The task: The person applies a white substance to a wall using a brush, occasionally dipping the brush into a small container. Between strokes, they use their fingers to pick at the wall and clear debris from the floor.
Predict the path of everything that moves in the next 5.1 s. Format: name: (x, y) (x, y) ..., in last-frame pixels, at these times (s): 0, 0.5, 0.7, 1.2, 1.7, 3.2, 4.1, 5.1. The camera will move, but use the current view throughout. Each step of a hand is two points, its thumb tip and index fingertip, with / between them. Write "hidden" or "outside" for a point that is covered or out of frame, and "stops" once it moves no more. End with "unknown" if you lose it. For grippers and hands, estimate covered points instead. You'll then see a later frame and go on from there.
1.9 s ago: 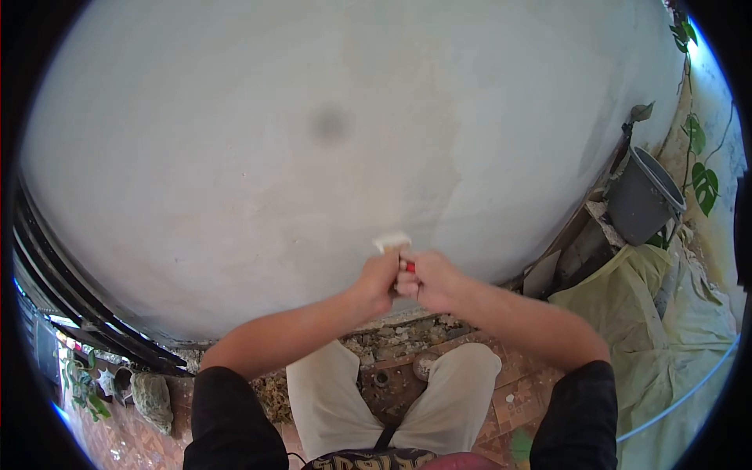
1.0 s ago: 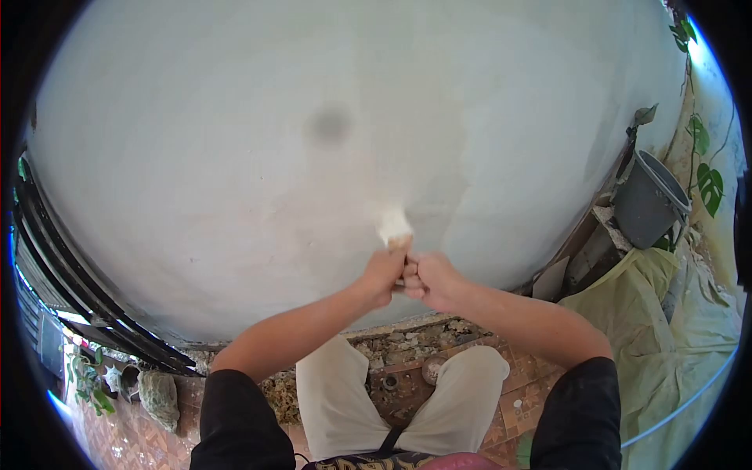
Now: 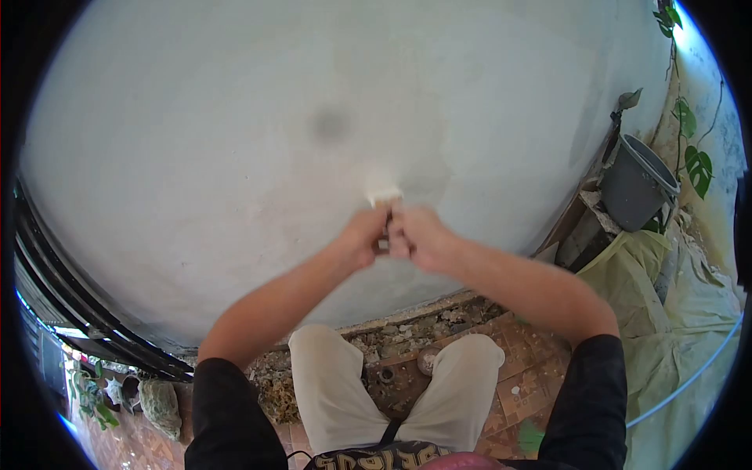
paintbrush with wooden handle: (385, 203) (367, 50) (376, 186) (380, 35) (384, 283) (386, 203) (381, 266) (401, 209)
left hand: (394, 202)/(401, 215) (375, 62)/(384, 81) (382, 200)/(386, 211) (389, 53)/(394, 76) (390, 280)/(394, 289) (399, 206)/(395, 218) (385, 272)/(392, 281) (404, 217)/(406, 225)
right hand: (395, 203)/(391, 220) (383, 70)/(374, 100) (389, 207)/(383, 229) (404, 59)/(398, 80) (395, 274)/(389, 288) (393, 210)/(390, 223) (390, 278)/(380, 287) (409, 228)/(395, 223)

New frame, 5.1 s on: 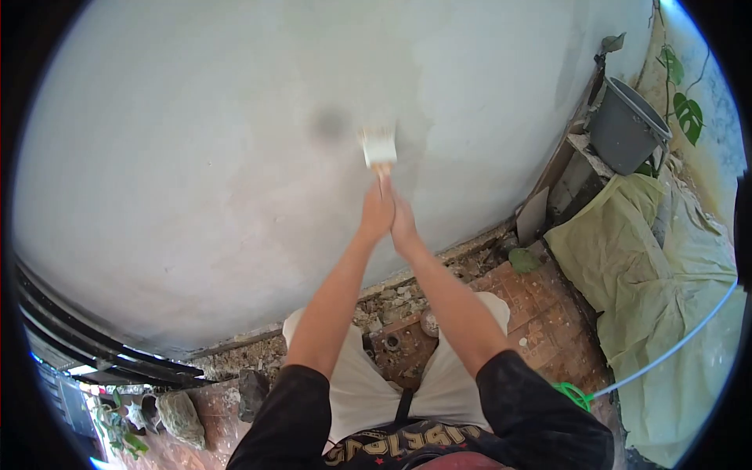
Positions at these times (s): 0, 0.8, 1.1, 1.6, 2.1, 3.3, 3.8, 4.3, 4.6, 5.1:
paintbrush with wooden handle: (382, 168) (379, 112) (398, 247) (394, 118) (398, 254) (396, 255) (315, 290) (325, 269) (371, 241) (496, 290)
left hand: (386, 176)/(390, 185) (387, 122)/(398, 141) (398, 248)/(408, 259) (399, 129)/(413, 150) (401, 249)/(411, 257) (395, 257)/(403, 264) (321, 298)/(338, 303) (338, 298)/(347, 293) (333, 314)/(319, 302) (284, 323)/(260, 310)
right hand: (393, 187)/(377, 185) (397, 139)/(383, 135) (405, 255)/(396, 266) (413, 144)/(398, 143) (408, 251)/(401, 262) (402, 256)/(397, 267) (332, 290)/(332, 303) (340, 269)/(330, 284) (383, 248)/(365, 256) (505, 293)/(496, 296)

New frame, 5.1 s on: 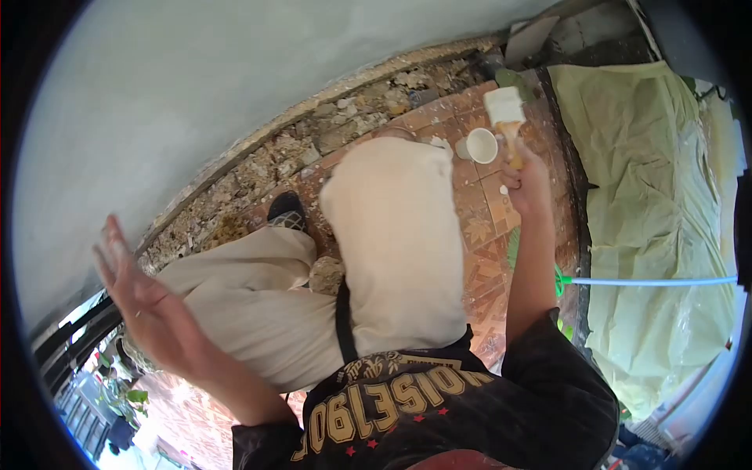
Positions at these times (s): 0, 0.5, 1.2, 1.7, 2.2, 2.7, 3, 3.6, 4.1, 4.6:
paintbrush with wooden handle: (509, 128) (503, 158) (489, 155) (505, 156) (497, 161) (497, 158) (497, 158) (500, 162) stops
left hand: (124, 267)/(100, 246) (92, 251)/(82, 224) (87, 261)/(79, 227) (90, 267)/(85, 231) unknown
right hand: (522, 138)/(508, 139) (513, 161)/(512, 177) (497, 158)/(494, 164) (519, 162)/(519, 177) (508, 167)/(508, 173) (505, 166)/(507, 174) (504, 168)/(506, 175) (502, 173)/(501, 184) (498, 178)/(502, 182) (499, 179)/(500, 184)

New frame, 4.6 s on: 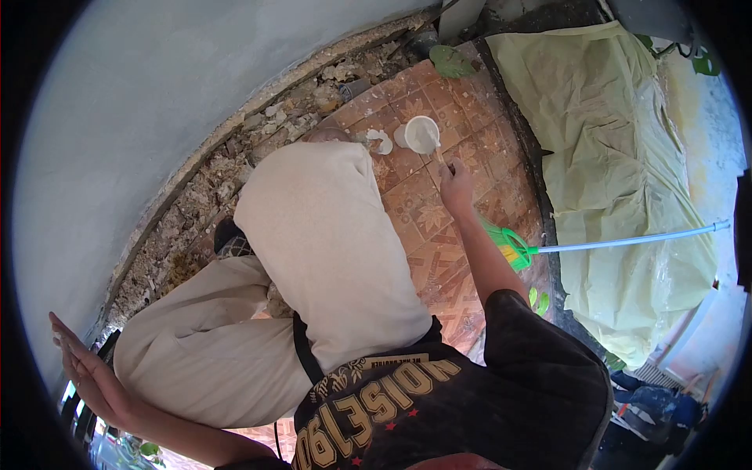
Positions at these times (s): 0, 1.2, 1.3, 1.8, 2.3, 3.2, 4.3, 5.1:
paintbrush with wooden handle: (437, 152) (446, 149) (444, 151) (445, 154) (435, 158) (439, 151) (195, 175) (151, 164)
right hand: (444, 166)/(446, 170) (452, 162)/(455, 169) (450, 165)/(453, 171) (454, 163)/(450, 172) (444, 169)/(442, 178) (439, 161)/(435, 168) (196, 182)/(195, 187) (160, 176)/(159, 185)

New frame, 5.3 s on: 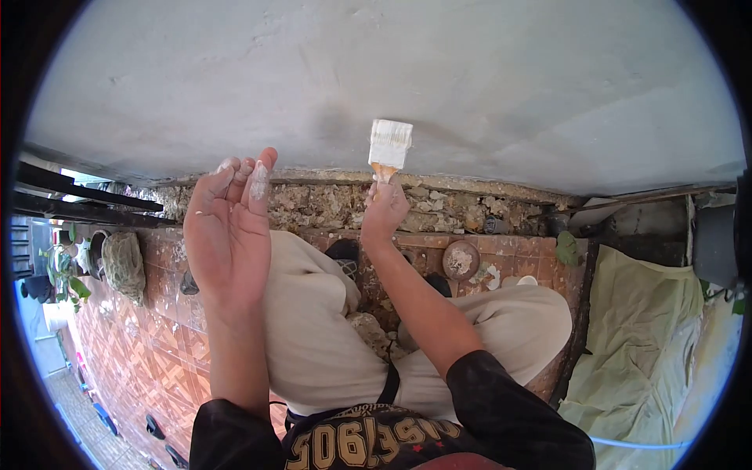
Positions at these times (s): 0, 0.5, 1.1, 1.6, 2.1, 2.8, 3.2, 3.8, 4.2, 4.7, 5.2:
paintbrush with wooden handle: (384, 170) (389, 173) (381, 173) (378, 176) (386, 157) (381, 176) (384, 153) (400, 126) (401, 129) (425, 85) (402, 182)
left hand: (223, 173)/(237, 166) (368, 176)/(350, 171) (376, 183)/(384, 183) (377, 182)/(386, 190) (386, 172)/(392, 180) (382, 178)/(388, 184) (390, 155)/(391, 168) (412, 133)/(420, 154) (410, 132)/(421, 156) (423, 106)/(433, 125) (402, 185)/(408, 197)
right hand: (385, 182)/(376, 185) (384, 190)/(374, 193) (382, 190)/(374, 191) (382, 180)/(376, 192) (392, 179)/(385, 175) (386, 179)/(381, 185) (391, 154)/(383, 160) (423, 141)/(410, 155) (425, 139)/(410, 160) (436, 136)/(413, 123) (409, 193)/(401, 199)

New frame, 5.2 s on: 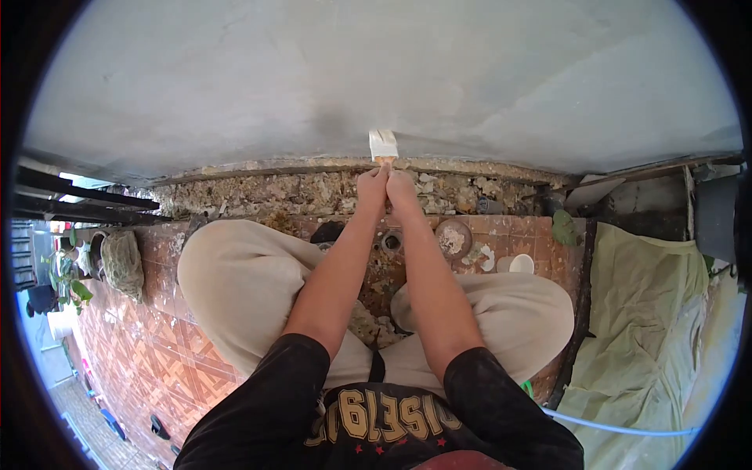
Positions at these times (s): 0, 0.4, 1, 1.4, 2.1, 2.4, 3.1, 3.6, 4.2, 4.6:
paintbrush with wooden handle: (384, 160) (385, 161) (387, 142) (378, 157) (368, 176) (384, 140) (374, 150) (370, 165) (364, 132) (363, 115)
left hand: (384, 162)/(390, 175) (386, 162)/(386, 170) (386, 151)/(387, 166) (378, 159)/(382, 170) (376, 174)/(378, 180) (383, 145)/(389, 150) (371, 161)/(380, 166) (376, 172)/(377, 175) (368, 135)/(374, 153) (367, 120)/(378, 143)
right hand: (391, 170)/(384, 177) (385, 166)/(381, 171) (394, 161)/(386, 169) (381, 161)/(374, 174) (374, 178)/(366, 181) (387, 149)/(374, 155) (380, 164)/(373, 166) (377, 166)/(368, 175) (372, 138)/(367, 151) (376, 120)/(363, 132)

